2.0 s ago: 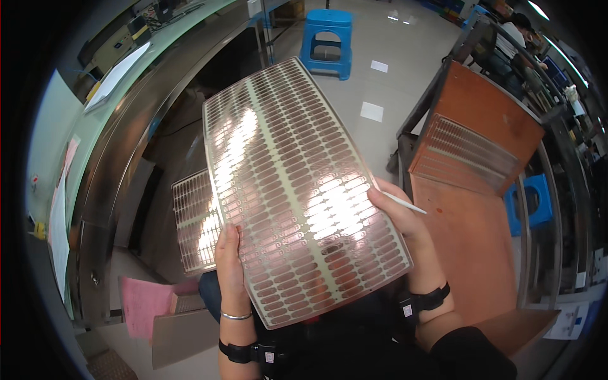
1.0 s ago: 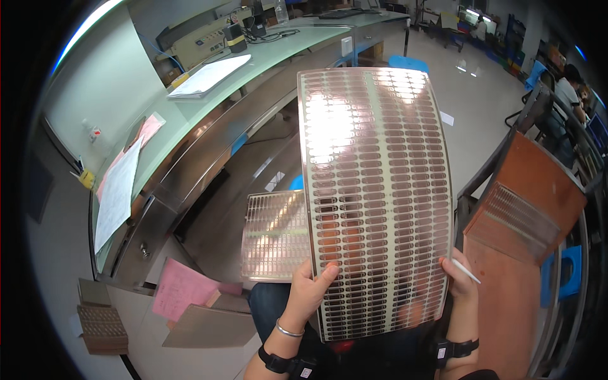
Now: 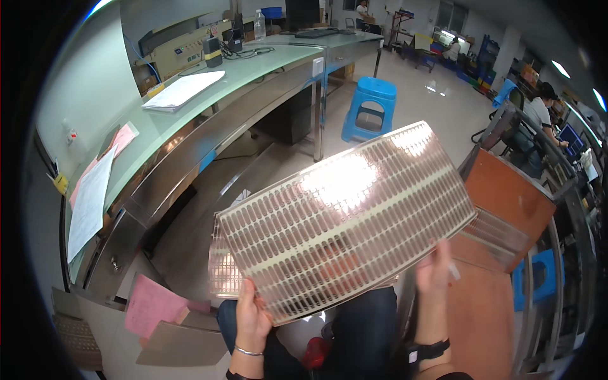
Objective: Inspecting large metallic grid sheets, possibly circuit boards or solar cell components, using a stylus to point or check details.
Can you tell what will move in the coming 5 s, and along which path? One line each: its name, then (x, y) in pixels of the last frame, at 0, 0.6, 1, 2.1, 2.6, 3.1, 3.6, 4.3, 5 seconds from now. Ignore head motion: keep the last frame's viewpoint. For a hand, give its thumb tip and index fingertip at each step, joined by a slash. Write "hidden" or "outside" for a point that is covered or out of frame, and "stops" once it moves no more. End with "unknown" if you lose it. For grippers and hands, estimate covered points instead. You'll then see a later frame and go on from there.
copper grid circuit sheet: (351, 223) (342, 269) (342, 269) (319, 275) (297, 219) (324, 251) (324, 257) (351, 230) (350, 239)
white stylus: (453, 270) (463, 271) (460, 272) (462, 271) (409, 292) (415, 271) (412, 274) (440, 264) (446, 284)
left hand: (246, 281)/(259, 271) (201, 285)/(207, 280) (190, 285)/(204, 280) (194, 287)/(194, 261) (291, 294)/(294, 277) (273, 284)/(281, 273) (268, 283)/(276, 276) (260, 291)/(268, 276) (215, 288)/(216, 275)
right hand: (442, 241)/(438, 227) (445, 250)/(432, 246) (443, 250)/(429, 247) (441, 251)/(435, 238) (391, 280)/(383, 265) (395, 261)/(383, 246) (392, 263)/(381, 247) (426, 249)/(427, 230) (430, 270)/(430, 247)

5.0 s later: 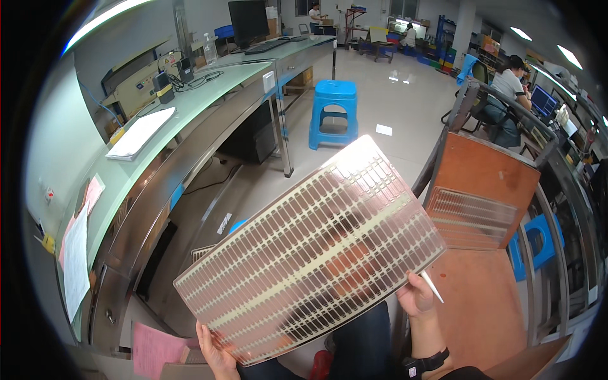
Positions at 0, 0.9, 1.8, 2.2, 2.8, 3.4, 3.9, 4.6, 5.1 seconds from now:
copper grid circuit sheet: (321, 258) (401, 220) (461, 221) stops
copper grid circuit sheet: (201, 253) (201, 253) (201, 253) (278, 273) (275, 266) (279, 232) (319, 264) (319, 267) (328, 248)
white stylus: (431, 286) (446, 286) (391, 282) (371, 279) (421, 261) (411, 303) (412, 268) (414, 269) (415, 273)
left hand: (203, 326)/(202, 313) (266, 307)/(263, 289) (193, 319)/(189, 311) (199, 319)/(197, 314) (197, 322)/(188, 306) (278, 300)/(269, 280) (259, 289)/(274, 280) (259, 287)/(270, 286) (236, 296)/(254, 278)
right hand: (410, 275)/(408, 250) (431, 266)/(434, 247) (448, 218)/(448, 211) (366, 266)/(368, 248) (403, 257)/(395, 251) (386, 288)/(371, 279) (389, 257)/(374, 250) (388, 257)/(374, 246) (390, 255)/(378, 240)

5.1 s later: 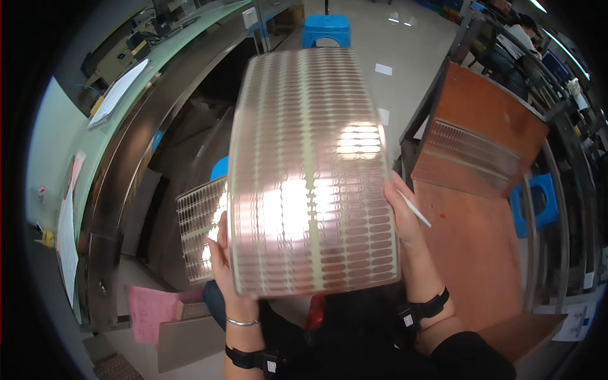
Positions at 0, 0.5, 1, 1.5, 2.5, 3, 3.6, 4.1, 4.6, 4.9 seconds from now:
copper grid circuit sheet: (312, 176) (331, 169) (315, 199) (316, 205) (302, 219) (292, 233) (260, 153) (303, 184) (301, 191) (303, 192)
white stylus: (414, 209) (470, 201) (473, 207) (457, 197) (454, 204) (462, 211) (417, 224) (415, 205) (410, 208) (412, 209)
left hand: (215, 238)/(233, 217) (233, 261)/(240, 247) (187, 271)/(196, 262) (183, 274)/(190, 266) (169, 281)/(174, 270) (164, 258)/(156, 235) (249, 263)/(251, 232) (249, 243)/(248, 219) (241, 240)/(244, 221) (240, 240)/(244, 221)
right hand: (384, 186)/(371, 168) (464, 169)/(447, 153) (458, 176)/(449, 160) (446, 183)/(439, 166) (439, 197)/(434, 176) (442, 186)/(427, 170) (401, 202)/(393, 189) (390, 190)/(374, 180) (382, 194)/(366, 180) (383, 195)/(368, 180)

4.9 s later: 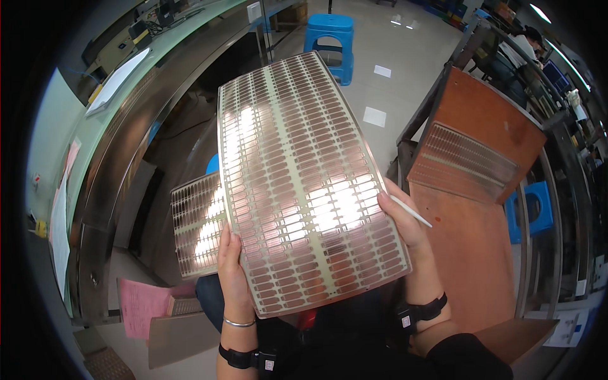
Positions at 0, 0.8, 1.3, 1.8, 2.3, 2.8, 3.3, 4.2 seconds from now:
copper grid circuit sheet: (299, 188) (287, 64) (399, 116) (485, 167) (464, 160) (460, 153) stops
copper grid circuit sheet: (198, 226) (198, 226) (198, 226) (198, 226) (198, 226) (264, 200) (241, 206) (253, 194)
white stylus: (409, 210) (456, 214) (419, 233) (492, 244) (437, 224) (374, 203) (380, 202) (424, 224)
left hand: (232, 236)/(237, 217) (201, 264)/(212, 250) (207, 260)/(220, 246) (243, 244)/(251, 232) (184, 258)/(188, 247) (184, 263)/(175, 255) (158, 266)/(159, 255) (183, 260)/(184, 237)
right hand: (381, 194)/(365, 178) (438, 188)/(433, 168) (397, 215)/(394, 185) (488, 215)/(494, 205) (483, 184)/(483, 184) (360, 192)/(361, 176) (367, 197)/(365, 184) (404, 203)/(397, 190)

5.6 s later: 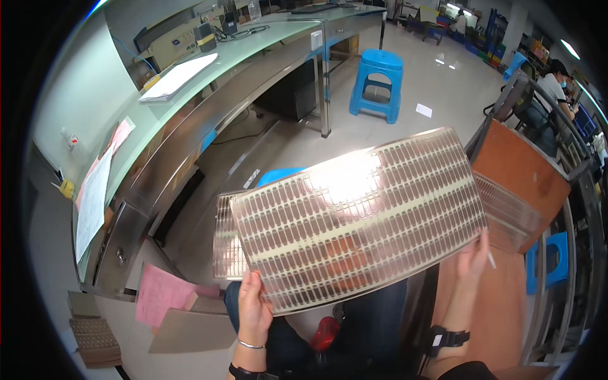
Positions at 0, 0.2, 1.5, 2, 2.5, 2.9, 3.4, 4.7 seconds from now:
copper grid circuit sheet: (363, 222) (357, 233) (350, 235) (328, 255) (330, 199) (361, 221) (359, 224) (377, 240)
white stylus: (491, 258) (500, 253) (479, 254) (478, 249) (451, 270) (446, 247) (444, 249) hidden
left hand: (254, 274)/(258, 264) (238, 272)/(241, 263) (199, 268)/(202, 260) (208, 267)/(219, 252) (310, 265)/(303, 242) (300, 254)/(307, 241) (301, 246)/(310, 236) (248, 277)/(255, 266)
right hand: (485, 229)/(476, 218) (492, 226)/(479, 214) (469, 234)/(466, 228) (452, 235)/(444, 234) (435, 250)/(422, 237) (424, 233)/(409, 225) (422, 232)/(409, 222) (490, 226)/(478, 210)

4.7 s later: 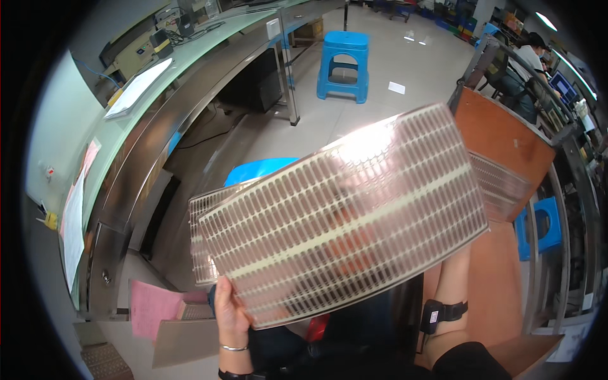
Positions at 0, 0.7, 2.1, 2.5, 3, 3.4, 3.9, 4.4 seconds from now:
copper grid circuit sheet: (347, 226) (343, 229) (310, 247) (276, 181) (299, 185) (293, 179) (496, 191) (477, 186)
white stylus: hidden (465, 237) (475, 226) (415, 257) (412, 255) (412, 263) (493, 264) (477, 202)
left hand: (224, 279)/(230, 267) (197, 279)/(201, 269) (187, 266)/(183, 245) (262, 260)/(254, 235) (258, 270)/(257, 249) (255, 266)/(255, 245) (217, 257)/(209, 236) (210, 265)/(206, 247)
right hand: (468, 199)/(455, 183) (448, 209)/(434, 195) (456, 214)/(441, 208) (399, 237)/(388, 222) (390, 249)/(377, 230) (387, 257)/(377, 233) (497, 237)/(499, 226) (475, 187)/(485, 195)

